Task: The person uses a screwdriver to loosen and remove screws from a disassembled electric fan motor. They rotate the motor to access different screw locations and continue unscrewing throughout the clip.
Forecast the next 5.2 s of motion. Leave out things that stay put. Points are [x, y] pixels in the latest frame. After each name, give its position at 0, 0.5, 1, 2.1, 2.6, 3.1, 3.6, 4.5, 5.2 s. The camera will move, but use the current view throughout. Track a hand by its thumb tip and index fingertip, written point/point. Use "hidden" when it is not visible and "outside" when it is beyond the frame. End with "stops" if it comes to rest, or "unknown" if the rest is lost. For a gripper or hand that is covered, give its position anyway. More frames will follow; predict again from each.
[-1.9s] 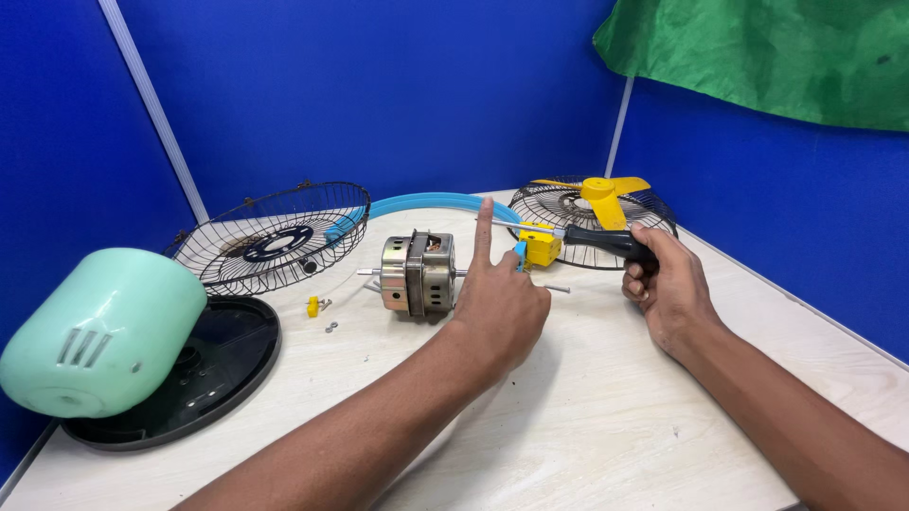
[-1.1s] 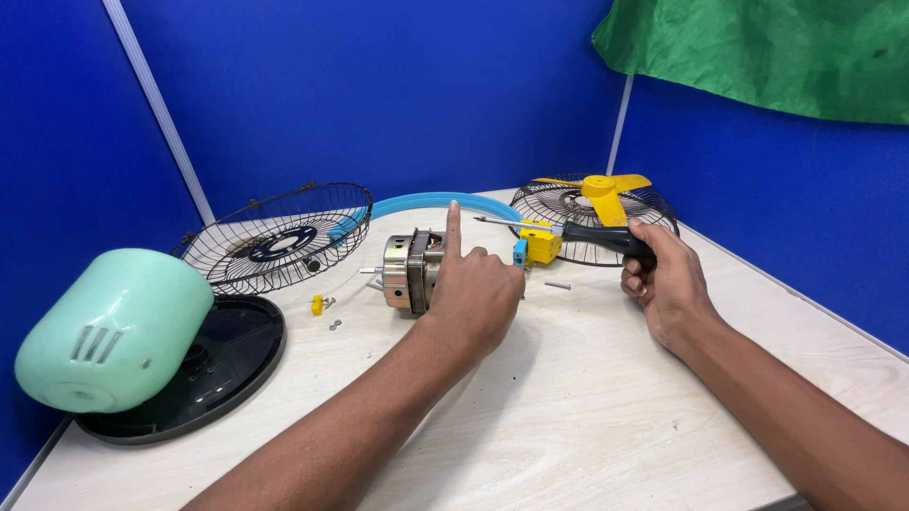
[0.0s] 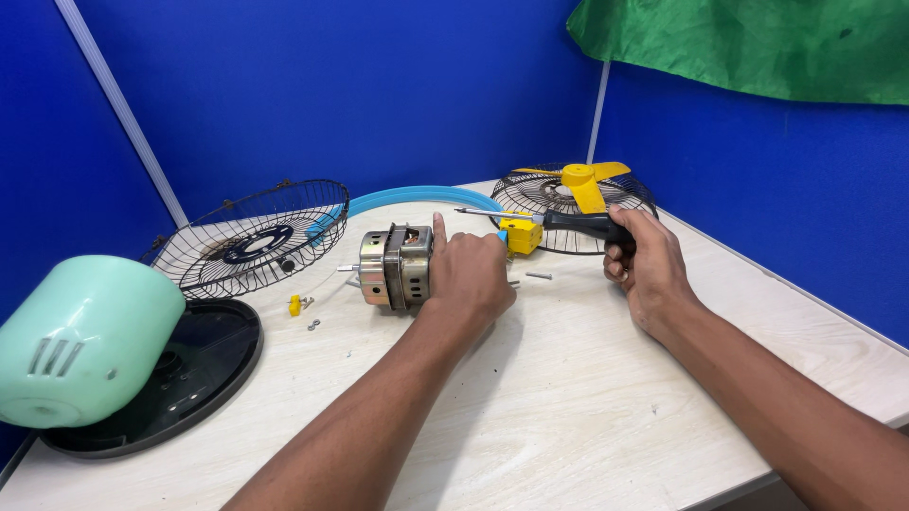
black-handled screwdriver: [560, 221] [539, 235] [502, 275] [480, 272] stops
long silver screw: [513, 282] [445, 250] [351, 206] [419, 223] [447, 281] [476, 308] stops
long silver screw: [352, 284] [352, 284] [352, 284] [352, 284] [352, 284] [357, 288] [360, 331] [365, 351] [365, 351]
long silver screw: hidden hidden hidden hidden hidden hidden hidden [379, 346] [437, 263]
left hand: [492, 284]/[490, 274] [476, 234]/[478, 218] [354, 204]/[373, 200] [394, 234]/[400, 234] [339, 312]/[332, 282] [344, 295]/[347, 287] [338, 344]/[342, 342] [342, 314]/[332, 263] [407, 302]/[383, 230]
right hand: [617, 208]/[619, 226] [589, 219]/[593, 229] [538, 305]/[551, 276] [448, 228]/[450, 226] [464, 267]/[468, 260] [472, 261]/[472, 260] [469, 254]/[471, 254] [398, 351]/[395, 341] [453, 269]/[453, 268]

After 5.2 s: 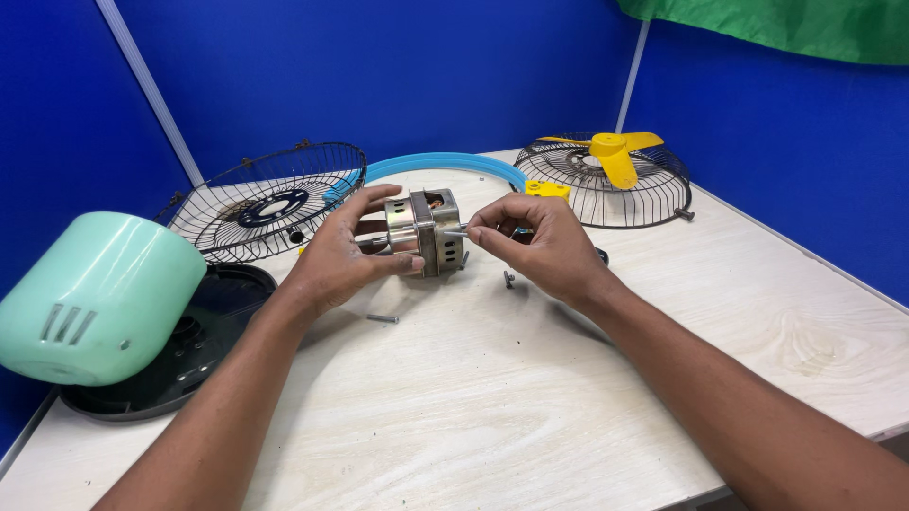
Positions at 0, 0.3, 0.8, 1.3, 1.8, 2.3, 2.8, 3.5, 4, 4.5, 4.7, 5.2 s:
metal fan motor: [423, 234] [425, 233] [419, 234] [416, 239] [414, 242] [412, 245] [413, 244] [413, 244] [412, 242] [410, 243] stops
long silver screw: [457, 233] [461, 230] [462, 226] [458, 230] [440, 239] [434, 235] [434, 235] [427, 233] [423, 232] [414, 234] stops
left hand: [423, 272]/[400, 197] [420, 246]/[394, 199] [408, 213]/[393, 221] [405, 210]/[376, 256] [395, 204]/[377, 259] [391, 205]/[380, 262] [388, 206]/[377, 260] [390, 206]/[376, 258] [386, 206]/[374, 253] [386, 204]/[368, 251] [360, 204]/[350, 250] [320, 307]/[319, 295]
right hand: [473, 239]/[473, 238] [478, 233]/[477, 232] [477, 230]/[476, 231] [476, 238]/[475, 236] [463, 242]/[465, 238] [454, 234]/[450, 226] [455, 237]/[452, 230] [451, 238]/[447, 229] [451, 252]/[440, 199] [447, 260]/[437, 202] [461, 241]/[454, 203] [514, 202]/[509, 182]

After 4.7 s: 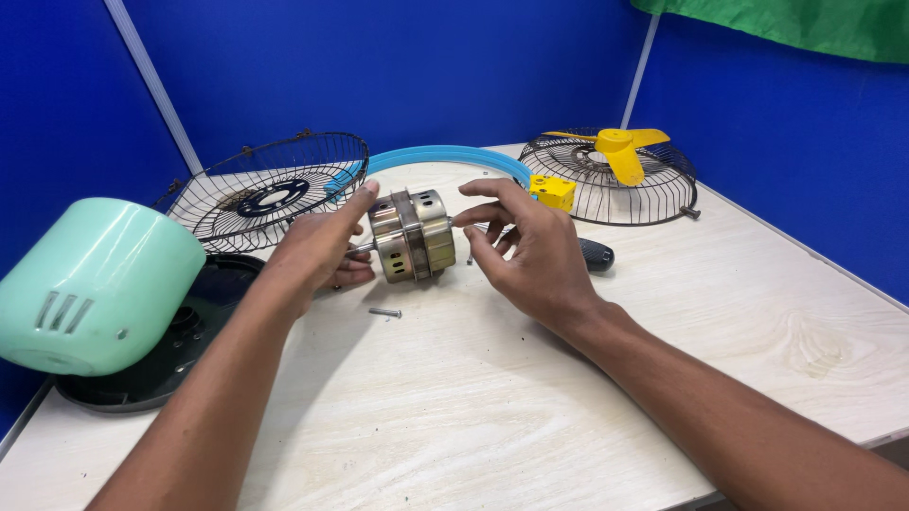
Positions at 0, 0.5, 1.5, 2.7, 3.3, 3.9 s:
small metal nut: hidden [328, 294] hidden [403, 233] stops
left hand: [370, 191]/[357, 238] [327, 296]/[326, 283] [338, 285]/[339, 277] [396, 242]/[387, 236] stops
right hand: [472, 231]/[466, 192] [527, 193]/[523, 172] [507, 208]/[503, 195] [448, 258]/[433, 228] [450, 262]/[434, 229] [515, 218]/[530, 190]

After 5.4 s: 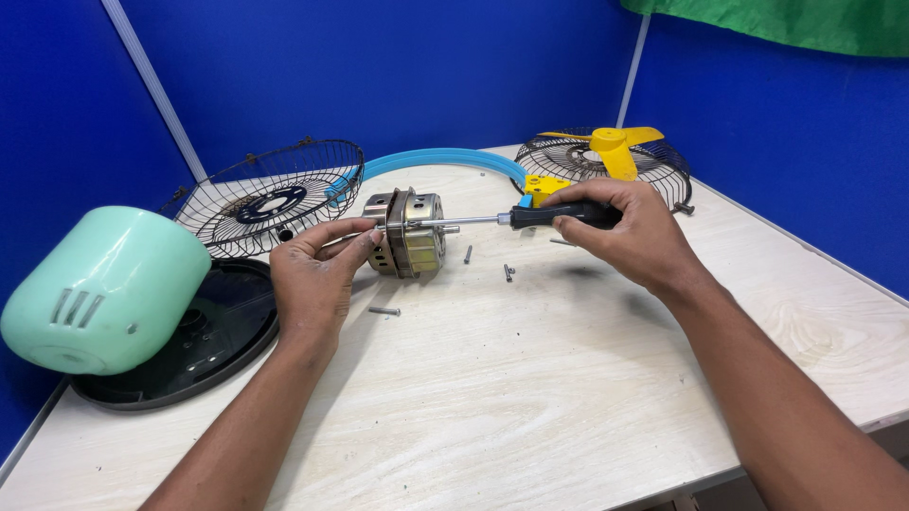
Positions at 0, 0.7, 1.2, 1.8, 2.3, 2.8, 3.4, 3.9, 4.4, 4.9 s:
black-handled screwdriver: [528, 217] [525, 213] [524, 207] [525, 212] [523, 208] [522, 203] [520, 197] [517, 196] [518, 203] [521, 206]
right hand: [558, 231]/[551, 212] [577, 196]/[581, 188] [582, 183]/[584, 186] [578, 190]/[575, 210] [581, 174]/[571, 202] [582, 176]/[572, 174] [584, 169]/[608, 131] [591, 168]/[585, 165] [590, 169]/[597, 160] [598, 160]/[587, 179]

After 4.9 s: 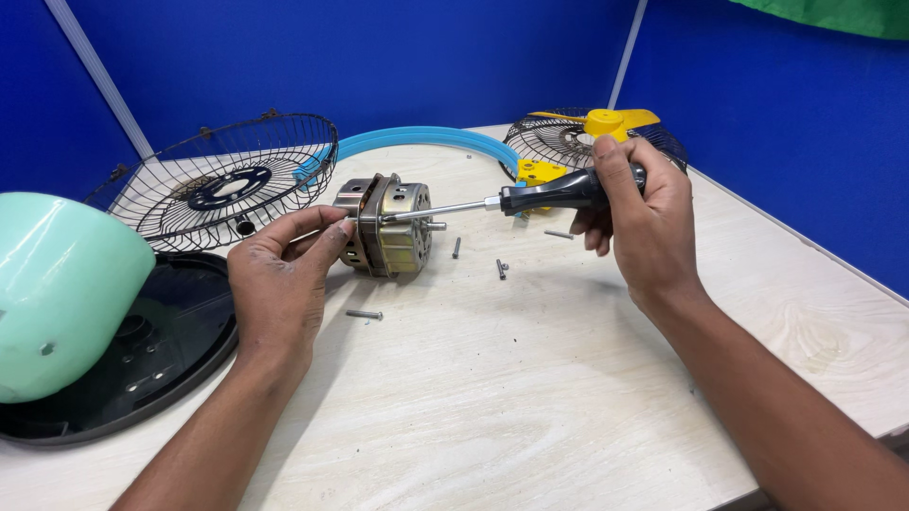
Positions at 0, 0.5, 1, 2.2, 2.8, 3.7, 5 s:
right hand: [604, 149]/[589, 169] [611, 172]/[596, 149] [600, 153]/[586, 150] [591, 156]/[585, 157] [591, 170]/[608, 146] [586, 173]/[612, 146] [578, 172]/[570, 199]

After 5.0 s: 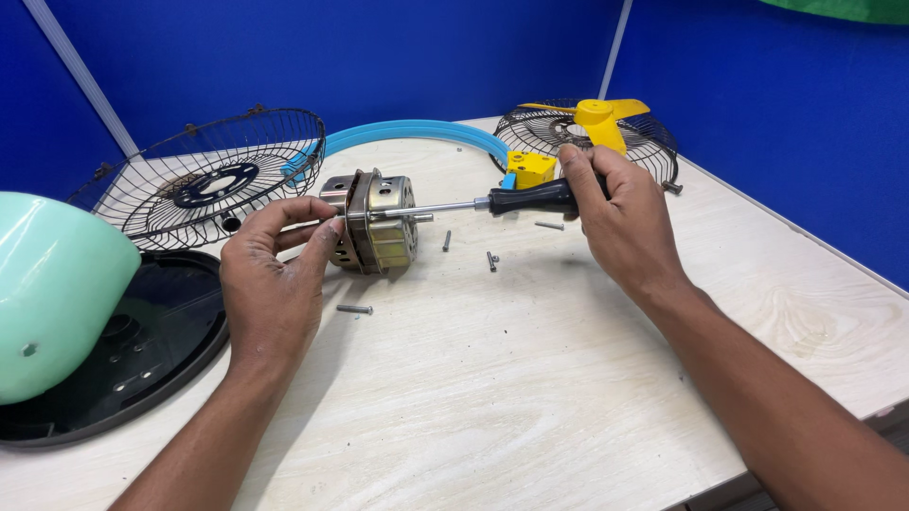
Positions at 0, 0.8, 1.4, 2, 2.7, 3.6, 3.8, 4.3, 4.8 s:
black-handled screwdriver: [507, 200] [505, 182] [503, 180] [504, 186] stops
right hand: [566, 162]/[558, 189] [578, 160]/[591, 140] [581, 155]/[583, 139] [573, 148]/[570, 157] [568, 151]/[559, 178] [568, 140]/[564, 157] [565, 149]/[565, 175] [569, 144]/[562, 185] [572, 142]/[564, 173]

